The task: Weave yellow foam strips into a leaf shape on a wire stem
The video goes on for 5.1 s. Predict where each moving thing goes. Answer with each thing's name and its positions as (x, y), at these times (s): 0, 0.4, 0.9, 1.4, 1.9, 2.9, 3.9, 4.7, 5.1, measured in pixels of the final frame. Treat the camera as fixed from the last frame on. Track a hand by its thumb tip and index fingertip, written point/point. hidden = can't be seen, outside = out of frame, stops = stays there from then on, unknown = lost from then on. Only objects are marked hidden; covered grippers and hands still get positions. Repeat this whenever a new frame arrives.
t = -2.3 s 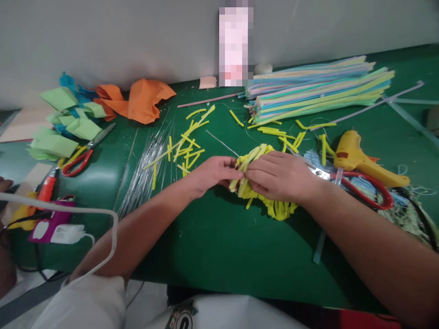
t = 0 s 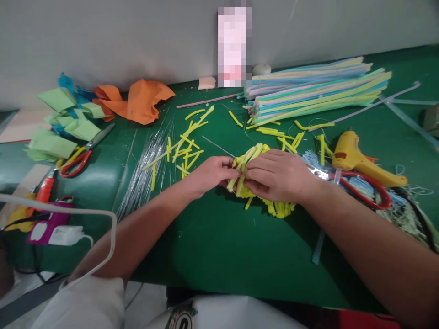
yellow woven leaf on wire stem: (263, 181) (262, 178) (253, 105) (245, 163) (242, 161) (238, 157) (238, 154) stops
left hand: (242, 174)/(241, 173) (245, 173)/(242, 170) (212, 136)/(211, 125) (237, 195)/(240, 170) (235, 190)/(231, 178) (217, 184)/(227, 179) (240, 183)/(235, 179) (243, 184)/(234, 180) (244, 180)/(234, 182)
right hand: (245, 180)/(249, 180) (250, 174)/(251, 175) (322, 113)/(315, 109) (281, 130)/(276, 131) (258, 161)/(264, 165) (255, 187)/(244, 184) (254, 185)/(245, 184) (251, 181)/(245, 184) (250, 180)/(247, 185)

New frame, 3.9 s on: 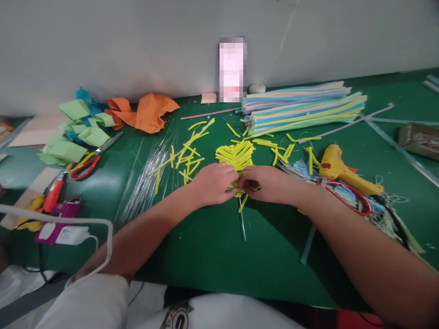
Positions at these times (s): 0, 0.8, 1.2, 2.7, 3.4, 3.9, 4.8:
yellow woven leaf on wire stem: (236, 162) (236, 160) (236, 160) (238, 164) (240, 159) (252, 141) (271, 138)
long pale yellow strip: (178, 154) (178, 154) (178, 154) (183, 148) (180, 149) (162, 132) (198, 166)
left hand: (237, 188)/(233, 185) (240, 189)/(232, 186) (240, 186)/(231, 187) (179, 153)/(178, 153) (173, 155)/(176, 155) (148, 135)/(157, 136) (189, 146)/(193, 141)
right hand: (250, 190)/(241, 189) (247, 187)/(242, 190) (246, 186)/(243, 190) (248, 208)/(250, 212) (246, 188)/(246, 188) (251, 183)/(256, 184) (255, 172)/(257, 174)

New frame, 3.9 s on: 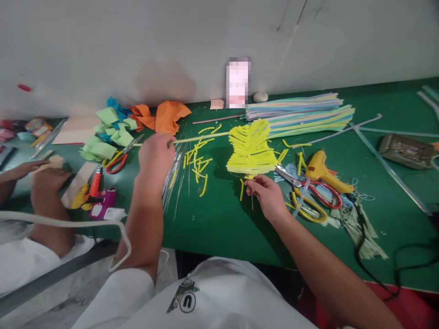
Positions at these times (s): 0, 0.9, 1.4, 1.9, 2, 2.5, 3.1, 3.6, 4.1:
yellow woven leaf on wire stem: (251, 149) (266, 147) (262, 146) (259, 147) (259, 149) (265, 154) (254, 151) (264, 147) (264, 145)
long pale yellow strip: (182, 141) (209, 168) (203, 160) (205, 159) (208, 160) (206, 160) (205, 162) (218, 167) (223, 172)
left hand: (173, 144)/(179, 143) (203, 152)/(206, 148) (198, 151)/(194, 139) (191, 146)/(182, 141) (191, 147)/(183, 142) (200, 154)/(195, 152) (207, 161)/(205, 159) (220, 168)/(223, 165) (236, 176)/(239, 174)
right hand: (248, 181)/(252, 182) (252, 172)/(254, 174) (251, 176)/(251, 174) (248, 177)/(247, 176) (246, 179)/(246, 176) (250, 178)/(250, 179) (256, 176)/(255, 178) (262, 173)/(261, 182) (263, 171)/(262, 183)

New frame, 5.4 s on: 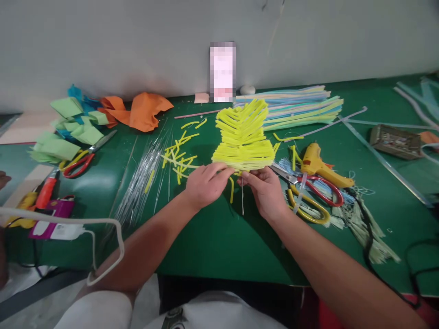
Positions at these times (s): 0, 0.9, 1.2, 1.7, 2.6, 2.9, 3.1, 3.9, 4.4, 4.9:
yellow woven leaf on wire stem: (244, 137) (247, 139) (253, 136) (242, 141) (231, 143) (230, 141) (229, 141) (234, 143) stops
long pale yellow strip: (202, 167) (204, 164) (202, 169) (195, 167) (194, 169) (193, 168) (190, 167) (193, 170) (191, 171) (191, 173)
left hand: (227, 175)/(234, 170) (217, 170)/(224, 169) (229, 183)/(222, 189) (225, 167)/(227, 174) (229, 171)/(228, 170) (230, 172)/(228, 168) (230, 173)/(229, 171) (232, 175)/(232, 176) (232, 177)/(232, 175) (233, 177)/(235, 173)
right hand: (241, 173)/(243, 167) (245, 175)/(253, 179) (248, 173)/(255, 172) (241, 176)/(241, 170) (244, 173)/(244, 169) (244, 170)/(246, 164) (245, 169)/(243, 174) stops

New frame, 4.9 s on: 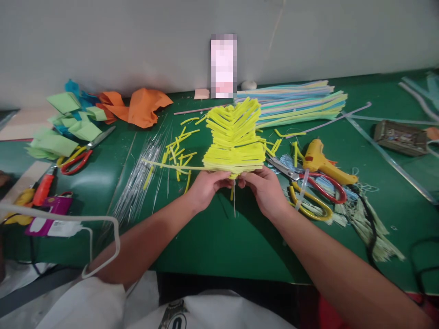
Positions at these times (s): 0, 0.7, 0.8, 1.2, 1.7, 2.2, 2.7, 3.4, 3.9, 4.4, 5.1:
yellow woven leaf on wire stem: (235, 138) (230, 138) (231, 138) (229, 138) (227, 137) (227, 137) (226, 137) (226, 137) (225, 137) (225, 138) (231, 139)
long pale yellow strip: (190, 168) (189, 172) (188, 173) (191, 170) (191, 172) (184, 176) (181, 177) (183, 178) (182, 177) (182, 176) (192, 175)
left hand: (233, 173)/(236, 169) (234, 174)/(235, 168) (235, 174)/(236, 166) (234, 173)/(231, 166) (236, 173)/(231, 161) (237, 175)/(231, 159) (236, 174)/(231, 162) (235, 172)/(231, 170) (235, 173)/(230, 170) (235, 172)/(232, 168) (237, 174)/(234, 171)

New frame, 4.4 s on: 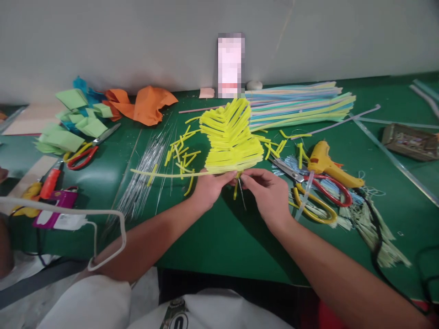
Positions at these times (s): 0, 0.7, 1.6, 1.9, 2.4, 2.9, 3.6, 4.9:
long pale yellow strip: (187, 175) (196, 174) (193, 176) (194, 176) (195, 176) (187, 186) (219, 173) (241, 171)
right hand: (241, 176)/(243, 175) (247, 170)/(248, 176) (248, 176)/(248, 175) (247, 176)/(247, 175) (246, 176)/(247, 177) (247, 178)/(246, 179) (271, 160)/(273, 165) (282, 155)/(281, 164)

